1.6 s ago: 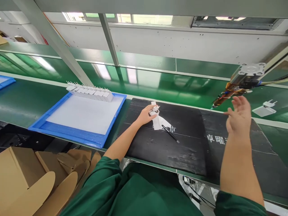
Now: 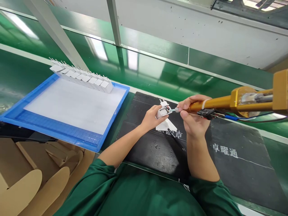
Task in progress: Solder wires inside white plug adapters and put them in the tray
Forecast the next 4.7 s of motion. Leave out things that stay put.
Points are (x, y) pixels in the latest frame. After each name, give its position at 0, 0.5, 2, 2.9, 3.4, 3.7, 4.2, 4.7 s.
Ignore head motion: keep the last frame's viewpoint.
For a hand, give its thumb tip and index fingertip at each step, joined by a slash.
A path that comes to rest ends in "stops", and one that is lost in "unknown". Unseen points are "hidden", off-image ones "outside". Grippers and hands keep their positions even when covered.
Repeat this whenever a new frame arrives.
white plug adapter: (164, 111) (166, 114) (159, 108) (150, 106) (153, 106) (154, 109) (153, 109) (138, 98)
gold pneumatic dispensing tool: (242, 102) (242, 114) (266, 115) (253, 118) (258, 116) (260, 114) (256, 114) (256, 112)
left hand: (168, 116)/(166, 108) (171, 119)/(168, 112) (163, 111)/(160, 107) (155, 110)/(151, 106) (152, 109)/(155, 97) (153, 109)/(155, 104) (153, 111)/(152, 104) (140, 102)/(132, 89)
right hand: (180, 111)/(191, 101) (176, 123)/(186, 107) (226, 125)/(245, 118) (220, 126)/(242, 119) (217, 126)/(239, 118) (217, 124)/(237, 118) (216, 124)/(236, 117) (215, 122)/(233, 116)

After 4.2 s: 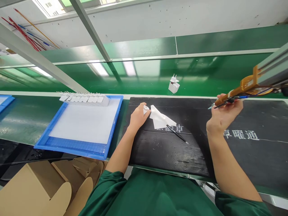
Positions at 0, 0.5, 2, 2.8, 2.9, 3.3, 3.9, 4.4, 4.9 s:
white plug adapter: (146, 110) (130, 104) (130, 107) stops
white plug adapter: (174, 86) (174, 86) (158, 114) (152, 116) (154, 115) (156, 113) (157, 112) (157, 113) (160, 117)
gold pneumatic dispensing tool: (248, 87) (243, 85) (242, 85) (244, 90) (242, 95) (206, 98) (204, 95) (204, 97) (204, 109)
left hand: (149, 111)/(146, 105) (135, 106)/(125, 97) (162, 117)/(153, 100) (152, 111)/(155, 108) (157, 116)/(157, 110) (159, 116)/(158, 108) (164, 118)/(161, 108) (164, 118)/(161, 108) (168, 122)/(165, 113)
right hand: (211, 109)/(232, 96) (210, 107)/(229, 96) (211, 108)/(229, 96) (210, 111)/(224, 100) (205, 115)/(218, 98) (164, 121)/(174, 96) (162, 114)/(169, 96) (162, 119)/(169, 97) (158, 124)/(165, 104)

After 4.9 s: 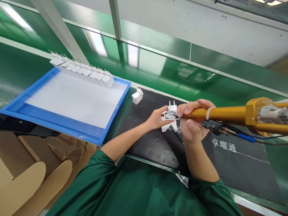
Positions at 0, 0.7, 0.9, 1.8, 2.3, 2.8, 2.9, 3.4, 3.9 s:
white plug adapter: (170, 115) (164, 105) (164, 106) (155, 105) (158, 107) (158, 107) (159, 108) (144, 97) (148, 95)
gold pneumatic dispensing tool: (256, 116) (253, 111) (258, 115) (263, 122) (261, 122) (257, 121) (256, 121) (251, 120) (251, 120)
left hand: (175, 121)/(173, 112) (168, 110)/(161, 108) (168, 110)/(158, 110) (159, 104)/(158, 99) (160, 107)/(163, 99) (159, 111)/(160, 103) (160, 112)/(160, 103) (147, 101)/(143, 88) (143, 88)/(142, 82)
right hand: (186, 121)/(200, 102) (196, 118)/(210, 103) (207, 120)/(219, 107) (219, 128)/(241, 117) (218, 127)/(237, 118) (217, 127)/(234, 119) (217, 128)/(234, 119) (213, 127)/(229, 122) (213, 127)/(229, 122)

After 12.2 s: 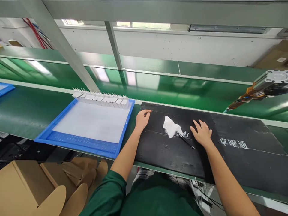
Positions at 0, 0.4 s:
left hand: (149, 113)/(152, 112) (153, 120)/(149, 112)

